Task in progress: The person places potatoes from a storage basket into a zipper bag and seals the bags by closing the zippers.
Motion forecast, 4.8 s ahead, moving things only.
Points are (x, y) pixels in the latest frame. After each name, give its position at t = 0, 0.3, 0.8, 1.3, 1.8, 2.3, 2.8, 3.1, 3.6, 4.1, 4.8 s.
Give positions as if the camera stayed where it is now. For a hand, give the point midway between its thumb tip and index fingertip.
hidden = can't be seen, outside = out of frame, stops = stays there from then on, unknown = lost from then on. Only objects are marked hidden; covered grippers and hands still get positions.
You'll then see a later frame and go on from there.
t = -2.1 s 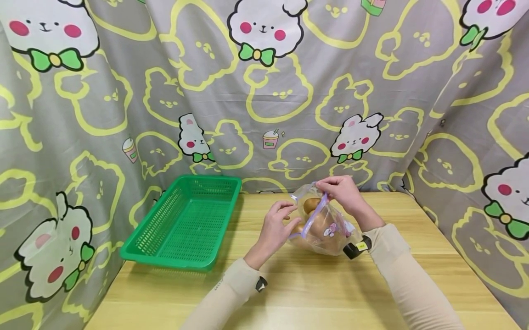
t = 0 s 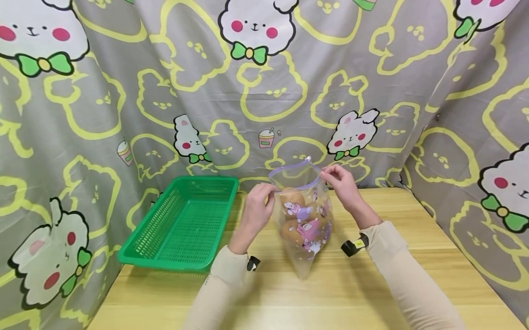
clear patterned zipper bag of potatoes: (303, 218) (297, 217) (294, 215) stops
left hand: (275, 192) (271, 189) (266, 186) (255, 184) (243, 181) (248, 187) (284, 182) (304, 180) (325, 176) stops
right hand: (325, 174) (327, 165) (320, 168) (324, 180) (332, 181) (335, 179) stops

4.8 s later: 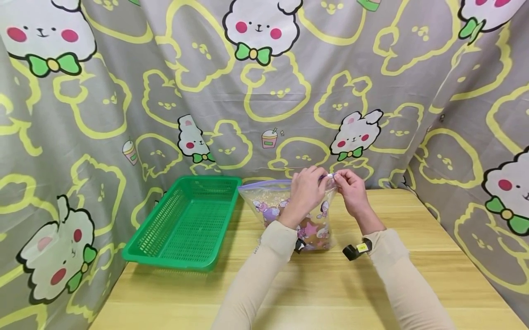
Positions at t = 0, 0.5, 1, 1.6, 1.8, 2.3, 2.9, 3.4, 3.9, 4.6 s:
clear patterned zipper bag of potatoes: (294, 213) (295, 213) (295, 213) (296, 214) (296, 214) (297, 215) (298, 215) (299, 216) (298, 218) (303, 219)
left hand: (330, 177) (331, 177) (331, 178) (329, 179) (328, 179) (310, 181) (280, 184) (260, 185) (251, 188) (258, 187)
right hand: (337, 176) (335, 175) (337, 176) (335, 177) (337, 177) (340, 177) (341, 178) (345, 179) (347, 182) (348, 176)

